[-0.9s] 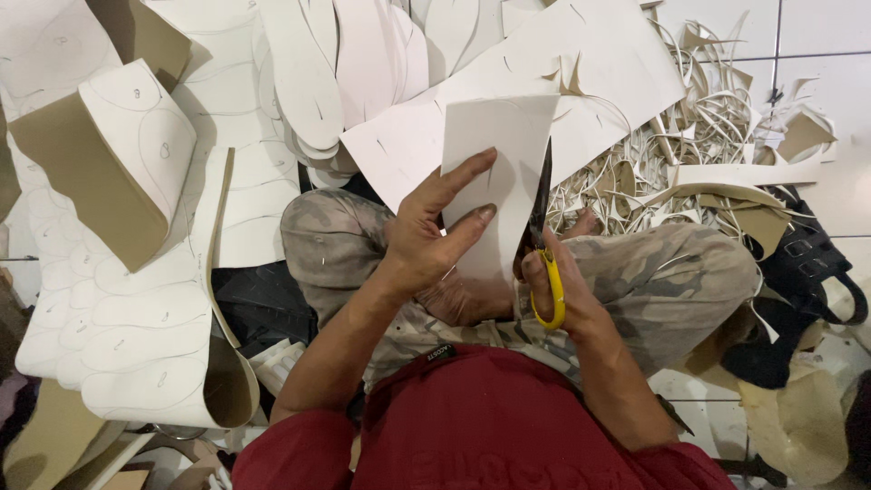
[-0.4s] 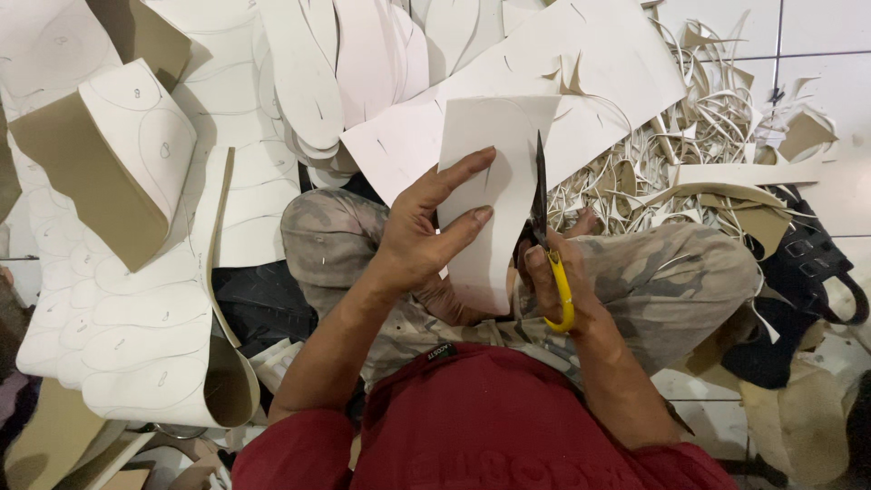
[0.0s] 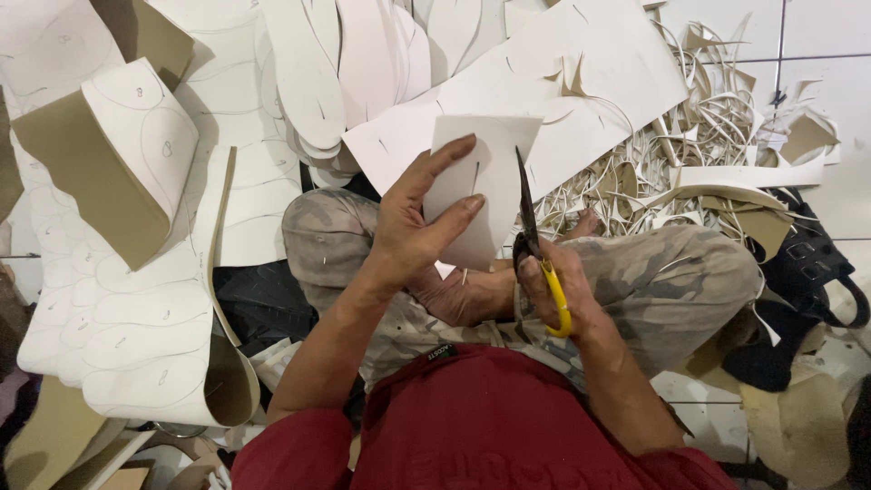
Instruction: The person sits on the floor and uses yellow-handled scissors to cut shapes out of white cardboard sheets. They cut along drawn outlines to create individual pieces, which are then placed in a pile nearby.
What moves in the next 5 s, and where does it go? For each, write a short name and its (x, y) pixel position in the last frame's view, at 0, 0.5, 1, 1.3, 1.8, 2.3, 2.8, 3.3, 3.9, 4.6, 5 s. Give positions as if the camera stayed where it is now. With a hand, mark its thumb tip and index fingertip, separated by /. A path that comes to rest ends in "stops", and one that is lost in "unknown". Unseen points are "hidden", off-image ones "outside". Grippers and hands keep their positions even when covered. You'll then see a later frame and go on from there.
yellow-handled scissors: (536, 248) (547, 240) (546, 240) (549, 240) (550, 247) (552, 255) (549, 259) (573, 231) (532, 248) stops
white cardboard piece: (479, 188) (494, 212) (486, 225) (476, 227) (456, 230) (438, 239) (436, 256) (450, 220) (465, 150) stops
left hand: (479, 201)/(467, 137) (495, 223)/(500, 168) (493, 229)/(509, 181) (482, 228)/(503, 182) (462, 234)/(494, 188) (444, 240)/(483, 199) (450, 258)/(499, 226) (451, 212)/(438, 124) (496, 188)/(470, 138) (518, 194)/(496, 152) (519, 202)/(494, 159)
right hand: (530, 256)/(522, 268) (541, 239)/(521, 244) (520, 244)/(514, 228) (544, 250)/(530, 261) (546, 261)/(545, 270) (551, 269)/(561, 280) (546, 280)/(557, 279) (563, 239)/(554, 253) (517, 269)/(518, 261) (521, 260)/(499, 257) (532, 253)/(512, 254)

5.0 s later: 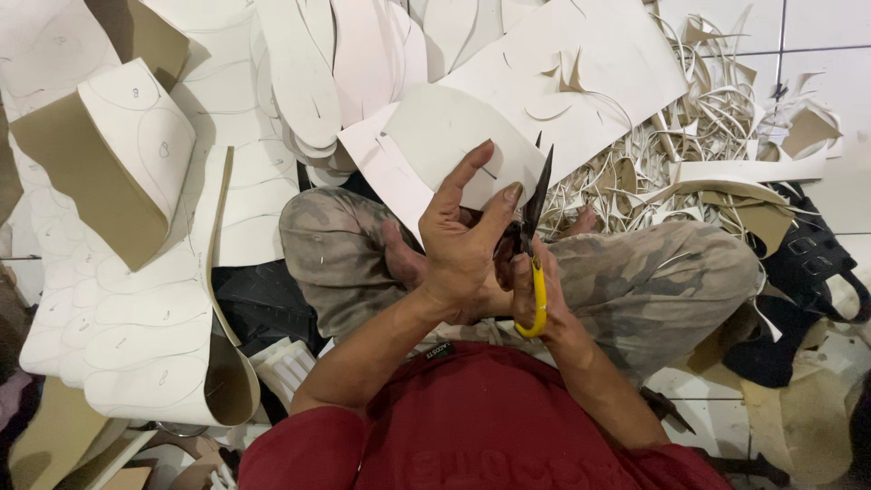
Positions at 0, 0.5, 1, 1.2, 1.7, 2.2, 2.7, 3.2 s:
yellow-handled scissors: (528, 242) (535, 245) (533, 246) (537, 243) (541, 246) (541, 245) (548, 238) (549, 238)
white cardboard piece: (460, 147) (457, 130) (455, 123) (459, 124) (455, 120) (455, 119) (475, 133) (473, 134)
left hand: (514, 200)/(488, 157) (509, 193)/(486, 148) (506, 181)/(481, 132) (511, 185)/(486, 137) (503, 190)/(485, 138) (500, 199)/(489, 140) (505, 210)/(504, 155) (500, 210)/(504, 160)
right hand: (528, 251)/(509, 253) (520, 255)/(509, 262) (508, 256)/(520, 225) (522, 260)/(514, 229) (535, 256)/(515, 257) (519, 258)/(522, 245) (538, 251)/(527, 262) (549, 246)/(540, 261)

